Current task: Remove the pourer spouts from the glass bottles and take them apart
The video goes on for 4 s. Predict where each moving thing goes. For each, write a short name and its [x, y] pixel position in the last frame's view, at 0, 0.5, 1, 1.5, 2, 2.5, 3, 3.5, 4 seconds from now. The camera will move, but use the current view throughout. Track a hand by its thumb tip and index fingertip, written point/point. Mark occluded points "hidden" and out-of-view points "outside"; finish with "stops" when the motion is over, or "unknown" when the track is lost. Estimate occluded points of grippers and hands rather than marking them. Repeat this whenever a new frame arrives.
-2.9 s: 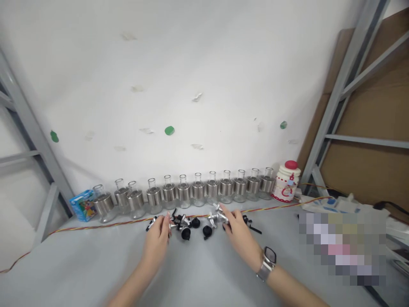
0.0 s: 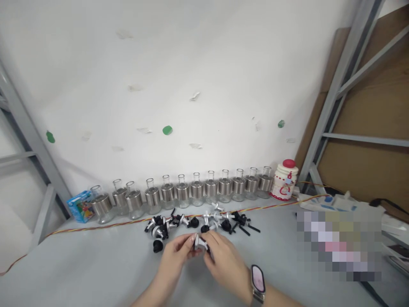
silver and black pourer spout: [199, 243] [195, 244] [166, 229] [181, 235] [193, 236] [200, 256] [196, 257] [198, 261] [197, 248]
black ribbed stopper: hidden hidden hidden hidden [184, 241] [187, 249] [191, 258] [194, 261] [183, 248]
left hand: [195, 236]/[199, 236] [191, 233]/[197, 236] [171, 222]/[172, 233] [180, 222]/[185, 229] [194, 241]/[194, 229] [199, 257]/[198, 259] [195, 239]/[194, 259] [195, 246]/[194, 261] [184, 230]/[181, 251]
right hand: [209, 252]/[200, 241] [198, 249]/[203, 257] [199, 258]/[206, 263] [219, 225]/[214, 209] [208, 253]/[197, 228] [199, 265]/[201, 268] [202, 263]/[199, 268] [198, 274]/[204, 271] [206, 250]/[204, 253]

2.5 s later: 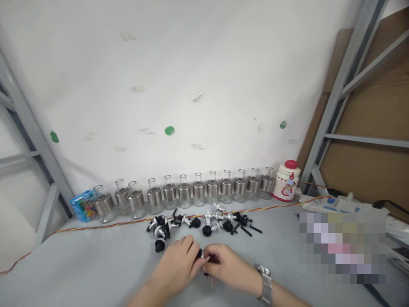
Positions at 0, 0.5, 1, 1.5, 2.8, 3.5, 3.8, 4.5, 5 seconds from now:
silver and black pourer spout: [202, 257] [198, 257] [200, 261] [199, 249] [203, 244] [207, 250] [206, 263] [209, 258] [209, 255]
black ribbed stopper: [189, 249] [193, 258] [196, 261] [185, 248] [187, 236] stops
left hand: [201, 257]/[200, 259] [197, 239]/[196, 259] [197, 246]/[196, 262] [186, 230]/[183, 251] [204, 250]/[202, 256] [204, 255]/[200, 238] [204, 258]/[208, 241] [205, 253]/[208, 246] [204, 250]/[208, 245]
right hand: [202, 265]/[203, 269] [204, 263]/[201, 268] [200, 274]/[206, 271] [208, 251]/[206, 253] [204, 235]/[200, 253] [206, 263]/[204, 263] [204, 283]/[199, 277] [204, 265]/[202, 269] [206, 264]/[201, 263]

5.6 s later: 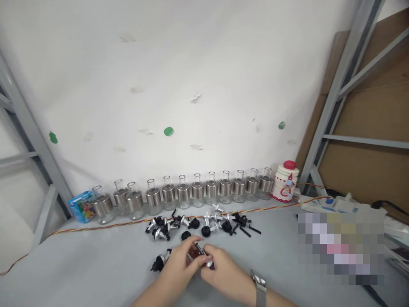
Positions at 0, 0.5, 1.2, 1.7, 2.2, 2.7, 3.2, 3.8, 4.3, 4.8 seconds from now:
silver and black pourer spout: [205, 258] [206, 265] [209, 270] [220, 235] [238, 211] [236, 208] stops
silver and black pourer spout: [163, 260] [163, 260] [163, 260] [163, 260] [174, 260] [187, 260] [192, 270] [179, 246] [187, 244] [191, 243]
black ribbed stopper: [157, 264] [157, 264] [157, 264] [157, 264] [168, 269] [179, 274] [188, 278] [174, 256] [182, 257] [188, 258]
left hand: [205, 257]/[205, 243] [204, 261]/[201, 259] [205, 260]/[204, 263] [173, 217]/[174, 230] unknown
right hand: [206, 268]/[202, 265] [202, 283]/[204, 278] [203, 277]/[207, 281] [211, 240]/[216, 242] [235, 215]/[233, 205] [224, 215]/[219, 212] [202, 260]/[206, 263] [204, 247]/[209, 256] [228, 213]/[225, 206] [210, 252]/[200, 228]

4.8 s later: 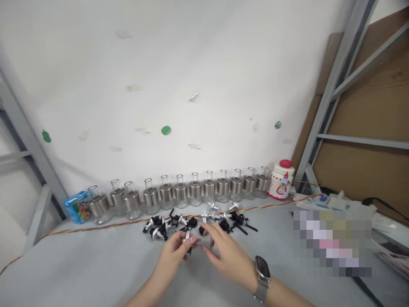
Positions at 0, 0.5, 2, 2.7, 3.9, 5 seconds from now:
silver and black pourer spout: [189, 241] [196, 255] [199, 258] [195, 250] [198, 244] [197, 253]
black ribbed stopper: [185, 257] [191, 257] [193, 255] [190, 252] [175, 243] [175, 243]
left hand: [195, 239]/[193, 242] [204, 264]/[196, 231] [200, 252]/[195, 264] [195, 233]/[191, 252] [197, 244]/[195, 254] [196, 241]/[198, 256]
right hand: [208, 250]/[198, 227] [203, 264]/[198, 257] [198, 265]/[196, 271] [203, 256]/[197, 257] [204, 252]/[199, 237] [197, 262]/[193, 249]

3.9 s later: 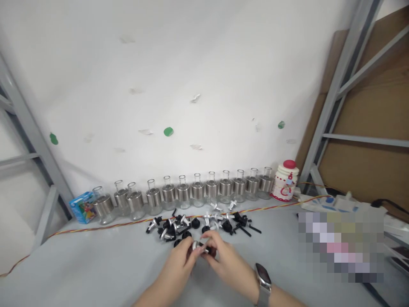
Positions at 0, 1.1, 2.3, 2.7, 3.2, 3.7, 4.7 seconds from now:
silver and black pourer spout: [201, 245] [200, 254] [208, 269] [224, 227] [231, 214] hidden hidden
silver and black pourer spout: [164, 234] [164, 234] [164, 234] [164, 232] [164, 231] [162, 235] [205, 248]
left hand: [200, 245]/[197, 255] [198, 242]/[201, 257] [189, 239]/[195, 245] [177, 223]/[179, 218] [171, 226]/[163, 227] [166, 232]/[163, 229] [200, 255]/[200, 255]
right hand: [207, 253]/[201, 238] [200, 262]/[196, 250] [210, 295]/[205, 299] [221, 234]/[218, 233] [231, 222]/[230, 203] [233, 218]/[231, 198] [207, 236]/[208, 247]

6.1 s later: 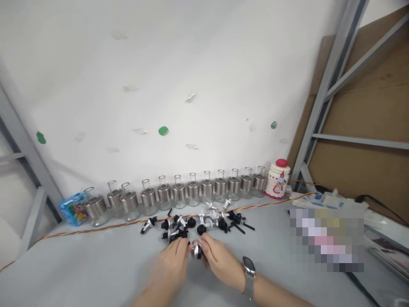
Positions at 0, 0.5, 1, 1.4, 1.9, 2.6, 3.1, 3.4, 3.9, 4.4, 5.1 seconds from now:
silver and black pourer spout: [194, 249] [191, 245] [188, 245] [189, 244] [179, 238] [191, 252] [195, 246] [196, 246] [195, 251] stops
black ribbed stopper: [200, 252] [197, 246] [194, 246] [196, 244] [201, 235] hidden hidden hidden hidden hidden hidden
left hand: [188, 246]/[189, 248] [184, 242]/[187, 245] [181, 238]/[185, 246] [182, 240]/[185, 244] [178, 233]/[180, 242] [189, 242]/[188, 256] [196, 254]/[192, 250] [197, 256]/[193, 249] [194, 255]/[194, 255] [194, 255]/[192, 259] [193, 258]/[193, 260]
right hand: [202, 242]/[201, 251] [198, 247]/[199, 246] [197, 251]/[194, 243] [195, 256]/[195, 237] [201, 243]/[199, 235] [194, 264]/[193, 248] [199, 252]/[195, 241] [204, 253]/[193, 239] [200, 258]/[191, 245] [201, 258]/[191, 244] [200, 261]/[193, 250]

